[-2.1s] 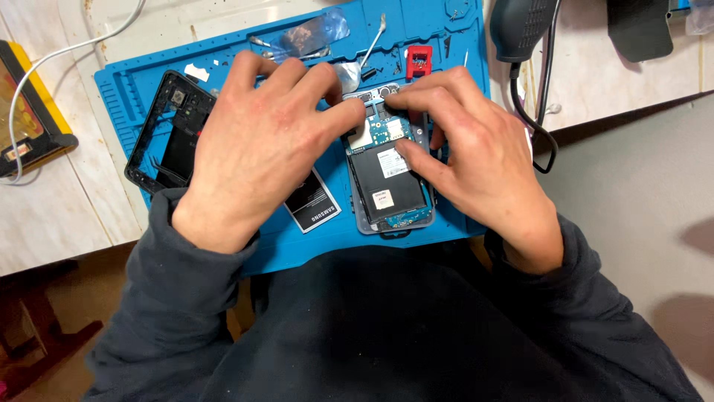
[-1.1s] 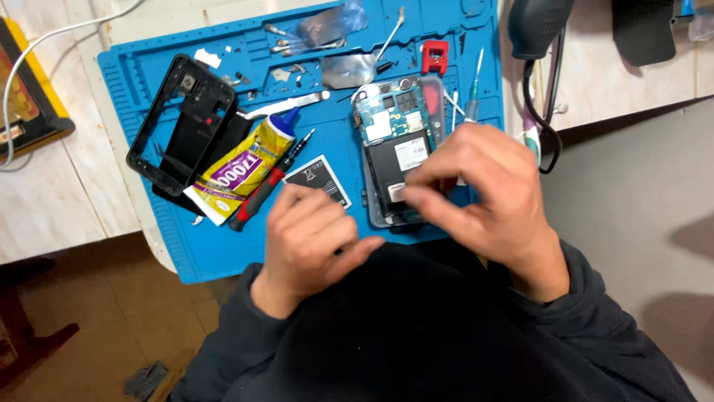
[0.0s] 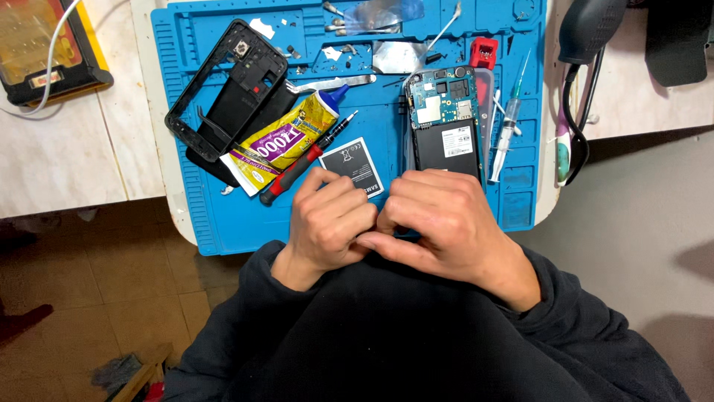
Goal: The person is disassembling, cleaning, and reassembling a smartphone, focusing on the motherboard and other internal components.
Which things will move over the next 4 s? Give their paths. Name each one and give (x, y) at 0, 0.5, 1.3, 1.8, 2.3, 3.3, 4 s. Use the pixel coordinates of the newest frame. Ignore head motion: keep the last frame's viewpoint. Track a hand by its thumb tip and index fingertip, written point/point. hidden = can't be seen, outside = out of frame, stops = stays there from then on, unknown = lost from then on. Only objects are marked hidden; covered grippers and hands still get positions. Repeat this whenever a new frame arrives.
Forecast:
black phone midframe: (226, 89) (226, 89) (230, 85) (183, 72) (190, 90) (266, 84) (253, 95)
left hand: (382, 210)/(352, 230) (266, 152)/(247, 175) (249, 108)/(182, 57) (214, 98)/(123, 38) (208, 110)/(129, 48) (302, 122)/(279, 105) (375, 157)/(338, 189)
right hand: (355, 237)/(395, 233) (321, 212)/(335, 199) (303, 177)/(317, 151) (308, 170)/(318, 146) (305, 180)/(352, 175) (467, 171)/(491, 187) (480, 184)/(503, 195)

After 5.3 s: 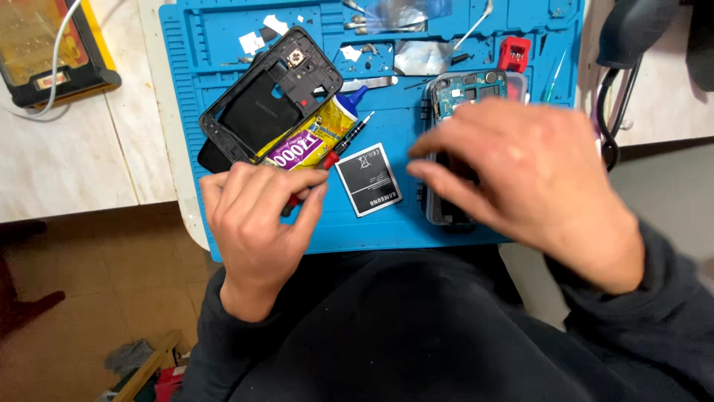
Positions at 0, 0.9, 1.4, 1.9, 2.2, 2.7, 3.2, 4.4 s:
black phone midframe: (271, 98) (276, 102) (258, 114) (243, 138) (275, 157) (276, 152) (279, 148) (278, 139)
curved metal tweezers: (366, 84) hidden hidden (415, 65) (411, 70) (409, 71) (406, 70) (344, 63)
left hand: (325, 175)/(320, 182) (279, 133)/(229, 90) (272, 143)/(207, 95) (243, 167)/(179, 115) (273, 185)/(225, 122) (288, 181)/(237, 114) (299, 179)/(256, 109) (283, 169)/(246, 107)
right hand: (409, 170)/(428, 157) (381, 69)/(391, 76) (384, 110)/(398, 71) (441, 69)/(455, 51) (450, 66)/(456, 48) (455, 68)/(460, 51) (440, 67)/(447, 51) (366, 52)/(383, 32)

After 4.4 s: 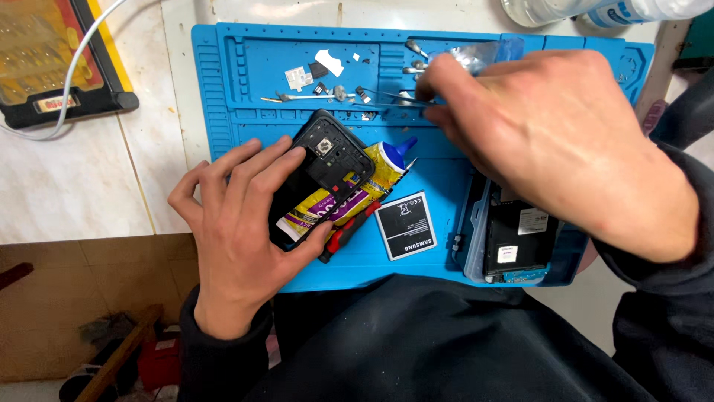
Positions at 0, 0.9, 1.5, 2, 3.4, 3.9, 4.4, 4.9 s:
black phone midframe: (316, 173) (314, 175) (293, 161) (283, 153) (391, 229) (410, 235) (413, 231) (398, 216)
curved metal tweezers: (399, 102) (421, 87) (521, 74) (589, 124) (643, 149) outside (662, 183) (584, 158)
left hand: (328, 216)/(296, 152) (329, 215)/(298, 150) (314, 207)/(265, 144) (315, 194)/(254, 129) (386, 262)/(396, 207) (403, 270)/(424, 215) (411, 271)/(426, 213) (310, 237)/(270, 192)
right hand: (437, 106)/(460, 89) (442, 92)/(461, 75) (565, 94)/(580, 77) (624, 149)/(647, 138) (684, 177)/(690, 173) outside (687, 229)/outside (631, 209)/(664, 190)

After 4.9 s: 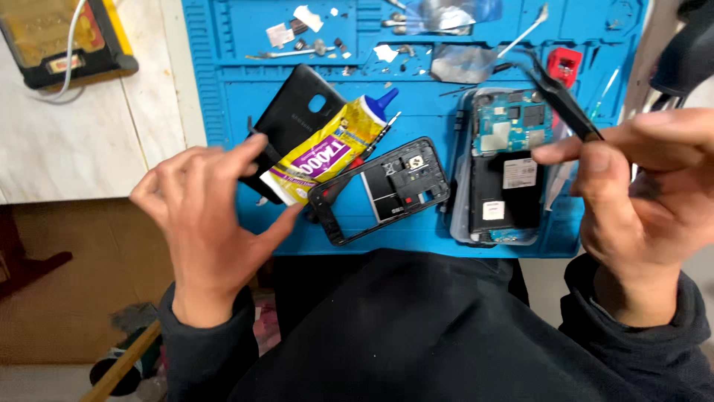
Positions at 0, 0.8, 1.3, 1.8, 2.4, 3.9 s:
curved metal tweezers: (561, 98) (538, 113) (537, 109) (626, 83) (567, 121) (539, 79)
yellow T7000 glue tube: (326, 148) (334, 148) (244, 105) (313, 135) (370, 176) (373, 201)
black Samsung back cover: (290, 125) (290, 125) (290, 125) (290, 125) (290, 125) (305, 129)
left hand: (291, 193)/(247, 139) (301, 175)/(296, 172) (212, 153)/(186, 150) (280, 165)/(264, 163) (350, 214)/(341, 202) (325, 152)/(290, 95)
right hand: (612, 149)/(646, 124) (565, 167)/(544, 169) (574, 148)/(554, 159) (664, 132)/outside (615, 116)/(598, 101) (547, 83)/(559, 70)

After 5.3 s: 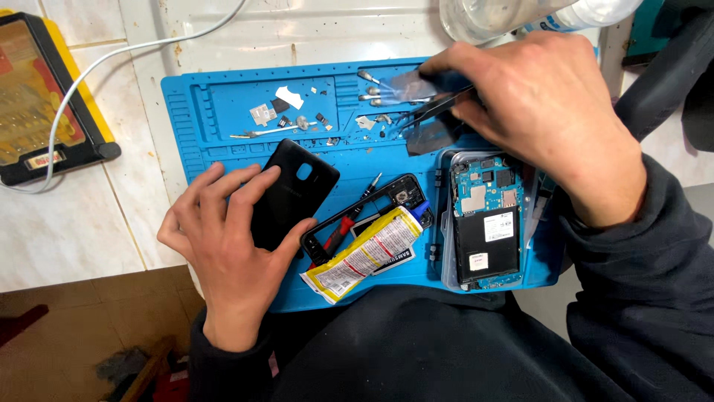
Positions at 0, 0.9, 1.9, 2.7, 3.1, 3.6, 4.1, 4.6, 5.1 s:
curved metal tweezers: (435, 106) (472, 99) (505, 90) (571, 159) (608, 204) (528, 237) (538, 225) (534, 207) (524, 217)
yellow T7000 glue tube: (364, 255) (364, 255) (364, 255) (332, 237) (314, 217) (339, 227) (345, 229) stops
black Samsung back cover: (288, 192) (291, 208) (264, 175) (270, 167) (270, 167) (270, 167) (276, 182) stops
silvery blue antistatic bag: (424, 86) (442, 98) (437, 94) stops
left hand: (312, 211)/(271, 172) (287, 205)/(265, 187) (238, 187)/(229, 177) (342, 255)/(317, 217) (314, 228)/(292, 197) (318, 227)/(299, 200) (314, 228)/(287, 201) (315, 221)/(268, 181) (323, 217)/(263, 173)
right hand: (462, 99)/(438, 61) (469, 102)/(486, 80) (497, 102)/(523, 104) (558, 170)/(574, 171) (596, 218)/(609, 223) (506, 247)/(532, 239) (514, 238)/(539, 224) (509, 219)/(547, 214) (501, 226)/(541, 228)

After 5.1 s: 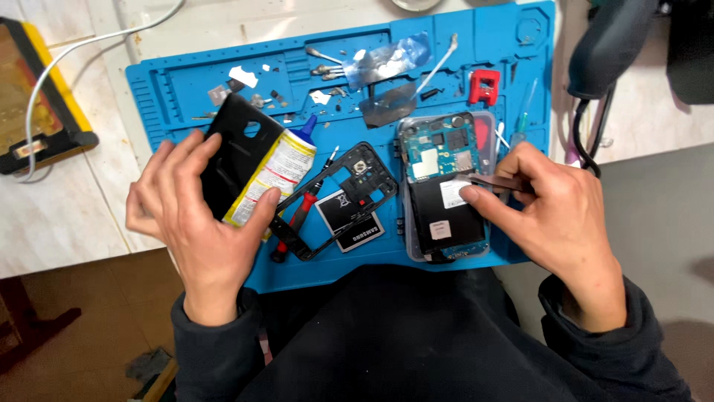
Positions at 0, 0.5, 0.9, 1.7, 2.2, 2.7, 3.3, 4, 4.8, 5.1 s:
curved metal tweezers: (491, 181) (499, 160) (500, 152) (342, 92) (284, 95) (292, 92) (372, 179) (462, 193) (461, 145) (456, 138)
black Samsung back cover: (234, 154) (252, 179) (274, 174) (269, 163) (257, 162) (255, 162) (277, 142) stops
left hand: (274, 183)/(213, 143) (282, 193)/(248, 172) (286, 208)/(290, 204) (281, 214)/(275, 180) (270, 210)/(270, 183) (271, 210)/(269, 183) (329, 196)/(319, 170) (356, 196)/(339, 188) (245, 111)/(227, 111) (210, 139)/(201, 139)
right hand: (468, 192)/(509, 191) (474, 167)/(511, 172) (475, 158)/(512, 162) (365, 94)/(387, 81) (297, 97)/(327, 82) (314, 96)/(344, 83) (396, 189)/(412, 191) (456, 206)/(468, 204) (474, 165)/(489, 167) (470, 152)/(488, 157)

